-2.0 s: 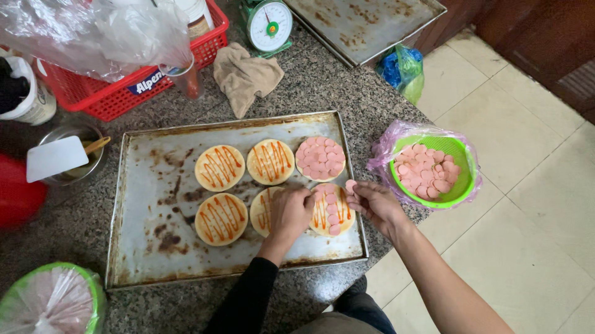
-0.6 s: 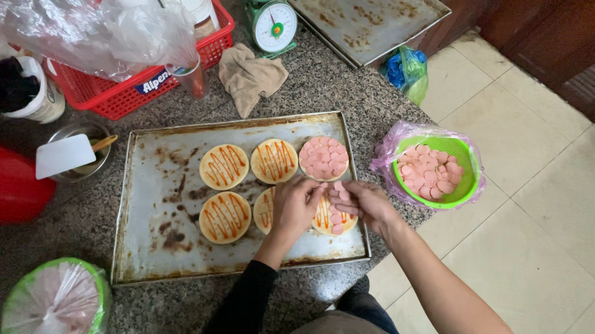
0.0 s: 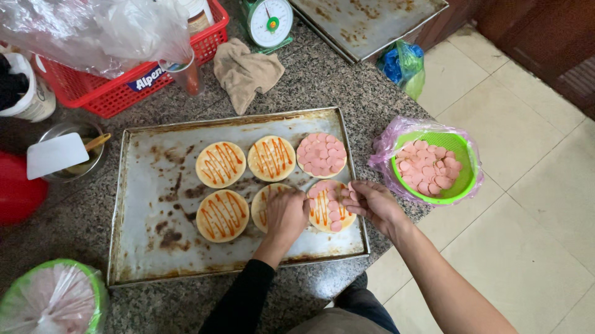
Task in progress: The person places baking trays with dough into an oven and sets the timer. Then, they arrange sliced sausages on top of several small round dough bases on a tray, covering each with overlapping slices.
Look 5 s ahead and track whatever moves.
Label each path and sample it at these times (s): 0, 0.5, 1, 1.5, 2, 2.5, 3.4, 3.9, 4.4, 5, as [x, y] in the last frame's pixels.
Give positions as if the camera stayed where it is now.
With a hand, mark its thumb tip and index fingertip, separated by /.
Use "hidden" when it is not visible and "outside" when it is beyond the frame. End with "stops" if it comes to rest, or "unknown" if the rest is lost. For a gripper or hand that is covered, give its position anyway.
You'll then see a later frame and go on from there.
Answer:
handful of pink sausage slices: [349, 193] [346, 193] [335, 199] [344, 197] [332, 199] hidden hidden hidden hidden hidden
left hand: [308, 200]/[302, 203] [311, 196]/[305, 197] [304, 195]/[299, 197] [311, 212]/[307, 212] [317, 205]/[312, 204] [313, 208]/[306, 210] [314, 210]/[305, 216] [357, 165]/[351, 166] [391, 178]/[384, 174] [407, 175]/[399, 171]
right hand: [357, 183]/[348, 186] [355, 184]/[342, 190] [338, 195]/[330, 192] [347, 194]/[342, 195] [343, 193]/[334, 199] [343, 195]/[333, 198] [373, 190]/[361, 192] [446, 170]/[449, 160] [408, 169]/[401, 153] [432, 150]/[429, 144]

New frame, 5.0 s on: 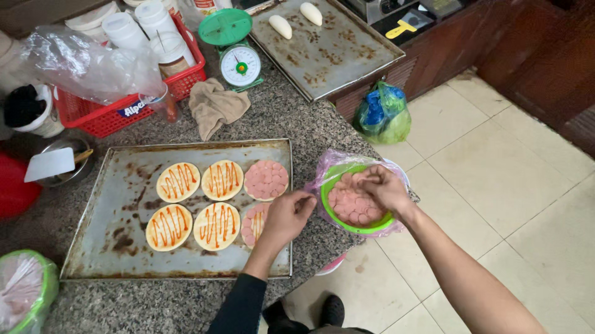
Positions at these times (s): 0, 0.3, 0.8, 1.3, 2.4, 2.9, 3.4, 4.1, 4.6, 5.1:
handful of pink sausage slices: [370, 181] [366, 177] [318, 192] [298, 220] [275, 228] [285, 220] [300, 219] [276, 217] [284, 219] [293, 219]
left hand: [314, 201]/[311, 198] [350, 181]/[347, 173] [287, 184]/[281, 184] [246, 241]/[245, 239] [249, 231]/[250, 228] [246, 212]/[246, 211] [255, 215]/[251, 218] [259, 215]/[258, 208] [241, 218]/[241, 216] [253, 222]/[251, 224]
right hand: [359, 182]/[359, 177] [375, 178]/[364, 172] [320, 193]/[315, 190] [300, 219]/[297, 217] [282, 222]/[274, 225] [290, 211]/[284, 217] [304, 214]/[301, 212] [277, 219]/[274, 216] [290, 218]/[284, 217] [297, 218]/[293, 218]

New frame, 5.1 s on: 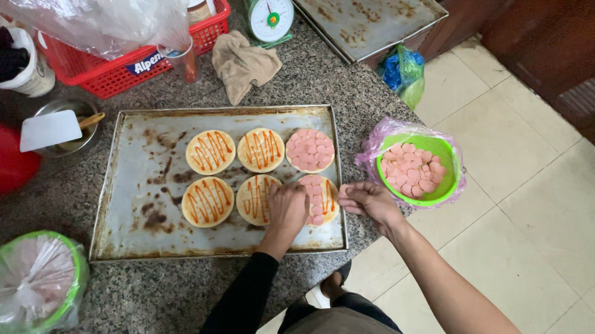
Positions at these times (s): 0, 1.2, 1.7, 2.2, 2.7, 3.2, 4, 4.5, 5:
handful of pink sausage slices: hidden hidden hidden hidden hidden [409, 150] [437, 150] [395, 151] [352, 172]
left hand: [305, 194]/[302, 197] [310, 209]/[306, 209] [307, 196]/[301, 200] [377, 166]/[371, 165] [388, 167]/[384, 162] [386, 165]/[381, 161] [399, 164]/[395, 159] [371, 156]/[363, 154] [290, 183]/[283, 186]
right hand: [350, 190]/[344, 190] [351, 188]/[340, 192] [362, 184]/[350, 188] [443, 162]/[442, 155] [391, 176]/[398, 149] [404, 151]/[404, 149] [443, 144]/[430, 142] [398, 147]/[381, 146] [357, 171]/[346, 167]

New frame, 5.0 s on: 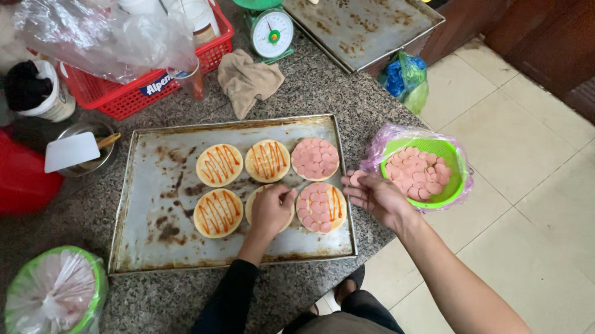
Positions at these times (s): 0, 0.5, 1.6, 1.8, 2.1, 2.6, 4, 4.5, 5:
handful of pink sausage slices: [357, 178] [355, 190] [338, 196] [349, 195] [346, 197] [341, 194] [362, 191] [343, 199] hidden
left hand: [296, 191]/[289, 195] [306, 200]/[301, 202] [294, 204]/[292, 203] [307, 213]/[307, 210] [306, 208]/[300, 209] [332, 193]/[327, 188] [338, 183]/[332, 184] [339, 198]/[337, 194] [340, 195]/[336, 194]
right hand: [361, 177]/[350, 174] [359, 189]/[353, 188] [350, 188]/[336, 189] [355, 193]/[346, 190] [352, 196]/[345, 195] [350, 192]/[341, 189] [374, 187]/[363, 187] [356, 194]/[344, 192] [384, 180]/[373, 181]

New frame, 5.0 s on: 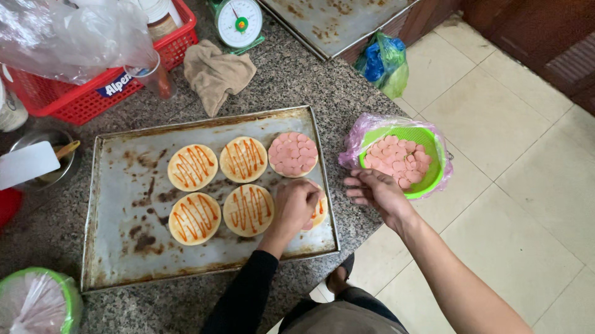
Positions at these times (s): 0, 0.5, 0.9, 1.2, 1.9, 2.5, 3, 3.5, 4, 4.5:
handful of pink sausage slices: hidden hidden hidden hidden hidden [422, 137] [413, 121] [349, 149] [333, 180] [353, 182]
left hand: [320, 192]/[316, 191] [321, 188]/[315, 191] [321, 166]/[317, 165] [358, 158]/[355, 153] [369, 167]/[364, 162] [406, 152]/[400, 147] [415, 133]/[414, 120] [348, 152]/[340, 152] [312, 184]/[307, 183] [305, 185]/[303, 180]
right hand: [364, 173]/[353, 175] [368, 174]/[357, 174] [417, 151]/[408, 150] [413, 150]/[407, 143] [381, 164]/[376, 155] [425, 128]/[414, 130] [413, 118]/[408, 117] [364, 146]/[349, 144] [337, 179]/[329, 180] [357, 172]/[346, 169]

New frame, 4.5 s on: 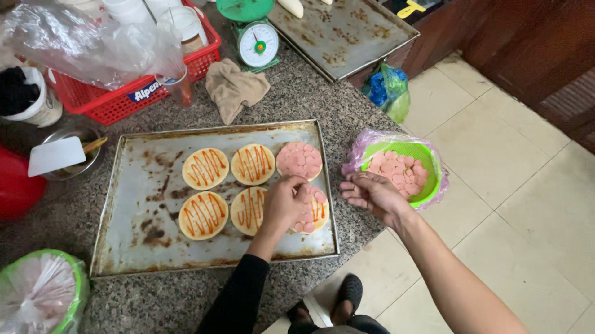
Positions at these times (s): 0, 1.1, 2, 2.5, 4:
handful of pink sausage slices: [353, 187] [365, 193] [358, 196] [344, 199] [352, 204]
left hand: [308, 186]/[306, 182] [321, 199]/[320, 197] [323, 202]/[323, 202] [338, 200]/[336, 191] [321, 211]/[318, 208]
right hand: [357, 178]/[346, 175] [366, 186]/[359, 184] [363, 192]/[356, 193] [352, 193]/[341, 196] [357, 200]/[351, 201]

